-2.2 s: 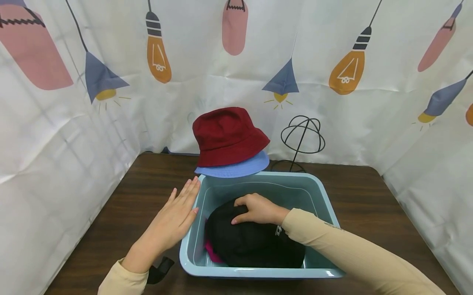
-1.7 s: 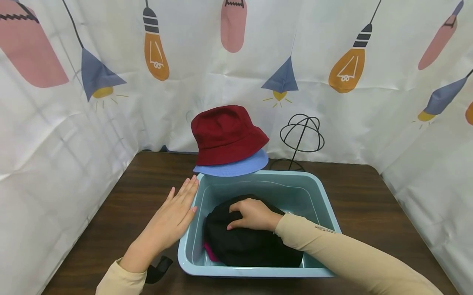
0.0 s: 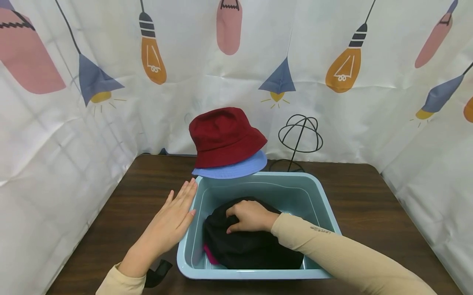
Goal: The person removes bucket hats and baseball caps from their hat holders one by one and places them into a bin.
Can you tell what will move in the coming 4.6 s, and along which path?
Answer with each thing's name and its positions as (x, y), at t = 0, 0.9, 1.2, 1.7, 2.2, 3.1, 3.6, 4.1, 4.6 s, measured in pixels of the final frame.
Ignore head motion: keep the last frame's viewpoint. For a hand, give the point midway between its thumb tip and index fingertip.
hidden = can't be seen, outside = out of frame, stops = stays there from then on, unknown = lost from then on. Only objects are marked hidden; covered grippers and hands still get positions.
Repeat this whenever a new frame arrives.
right hand: (218, 231) (218, 221) (220, 215) (223, 204) (227, 185) (232, 155) (232, 141) (230, 125) (229, 115)

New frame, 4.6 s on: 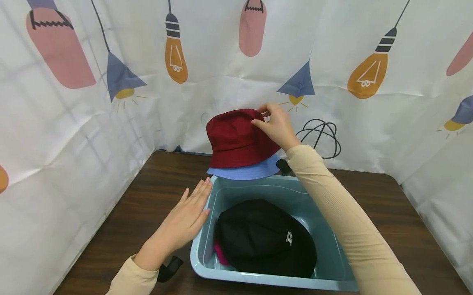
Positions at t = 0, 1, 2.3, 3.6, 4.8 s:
dark red bucket hat: (241, 139) (241, 141) (252, 139) (258, 143) (281, 142)
right hand: (248, 116) (242, 118) (252, 119) (257, 126) (288, 114)

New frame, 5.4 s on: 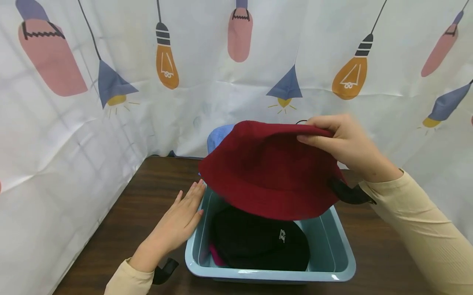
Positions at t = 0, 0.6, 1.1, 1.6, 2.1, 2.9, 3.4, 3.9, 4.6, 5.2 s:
dark red bucket hat: (273, 170) (271, 222) (266, 246) (258, 231) (252, 227) (251, 229) (250, 228) (244, 236) (243, 239) (244, 239)
right hand: (291, 139) (297, 181) (281, 207) (268, 203) (263, 202) (259, 202) (251, 196) (234, 225) (231, 233) (229, 235)

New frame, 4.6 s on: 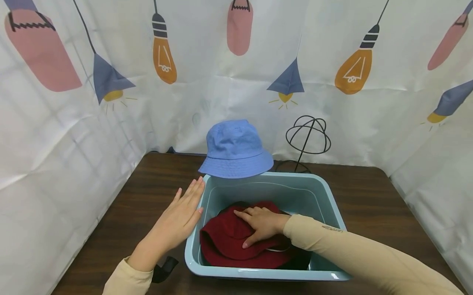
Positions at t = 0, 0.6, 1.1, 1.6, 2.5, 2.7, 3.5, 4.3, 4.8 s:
right hand: (231, 231) (229, 233) (233, 227) (234, 221) (239, 179) (237, 166) (240, 127) (234, 124) (232, 127)

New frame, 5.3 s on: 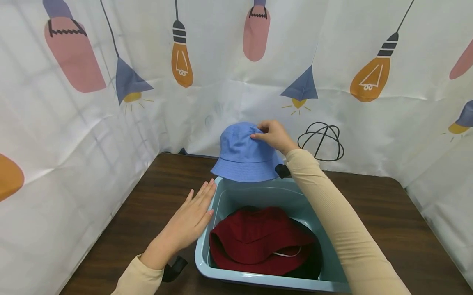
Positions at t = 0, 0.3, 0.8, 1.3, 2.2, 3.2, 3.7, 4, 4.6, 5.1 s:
light blue bucket hat: (248, 152) (249, 146) (258, 131) (260, 134) (271, 138) (282, 133) (291, 139) (294, 147) (291, 185) (298, 227)
right hand: (246, 134) (250, 126) (265, 110) (267, 108) (269, 113) (286, 105) (295, 106) (302, 114) (303, 145) (300, 184)

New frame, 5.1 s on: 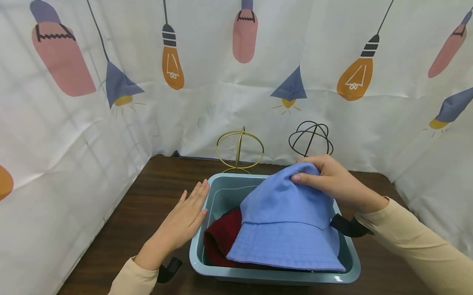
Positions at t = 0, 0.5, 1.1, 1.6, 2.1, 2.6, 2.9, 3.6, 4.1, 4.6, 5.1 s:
light blue bucket hat: (287, 221) (289, 237) (267, 221) (268, 224) (271, 229) (268, 219) (268, 219) (266, 222) (265, 225) stops
right hand: (288, 181) (282, 194) (259, 199) (258, 202) (263, 206) (260, 193) (266, 189) (262, 217) (258, 225) stops

